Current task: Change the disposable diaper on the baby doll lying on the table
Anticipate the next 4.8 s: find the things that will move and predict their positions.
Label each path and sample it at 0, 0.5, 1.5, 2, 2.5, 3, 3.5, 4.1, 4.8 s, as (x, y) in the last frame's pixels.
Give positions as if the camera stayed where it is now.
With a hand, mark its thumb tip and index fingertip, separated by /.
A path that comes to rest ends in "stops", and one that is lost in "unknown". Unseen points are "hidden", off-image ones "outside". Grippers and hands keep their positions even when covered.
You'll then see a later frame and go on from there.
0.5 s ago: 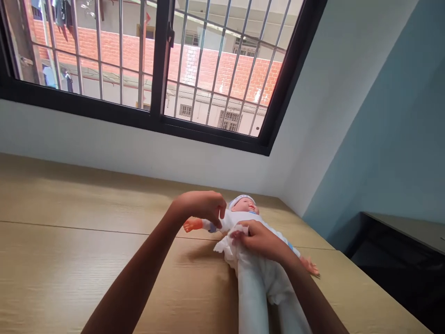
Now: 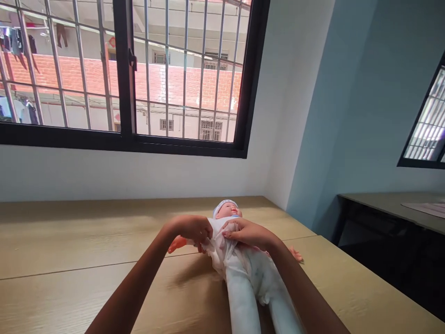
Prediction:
white disposable diaper: (250, 266) (240, 272) (237, 280) (238, 271) (237, 279) (230, 283) (236, 274) (236, 276) (235, 278)
left hand: (203, 246)/(208, 247) (198, 237)/(206, 236) (224, 230)/(217, 230) (233, 233)/(226, 234) (229, 236)/(221, 236) (224, 240)/(220, 238) (235, 246)/(238, 246) (250, 252)/(254, 245) (234, 250)/(235, 248)
right hand: (222, 236)/(221, 241) (215, 239)/(218, 225) (218, 281)/(212, 261) (242, 250)/(236, 244) unknown

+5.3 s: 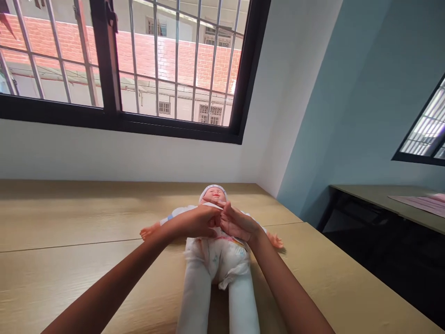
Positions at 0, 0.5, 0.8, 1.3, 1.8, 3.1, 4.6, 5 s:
baby doll in white outfit: (216, 239) (216, 239) (216, 239) (216, 239) (216, 239) (216, 230) stops
left hand: (210, 235)/(212, 230) (210, 232)/(211, 232) (213, 228)/(211, 229) (216, 228)/(215, 233) (196, 212)/(195, 210) (177, 223)/(177, 217) (148, 216)/(157, 208) (150, 218)/(157, 211)
right hand: (225, 202)/(202, 201) (222, 202)/(201, 200) (219, 203)/(202, 201) (232, 189)/(238, 183) (309, 165)/(362, 165) (253, 235)/(249, 225) unknown

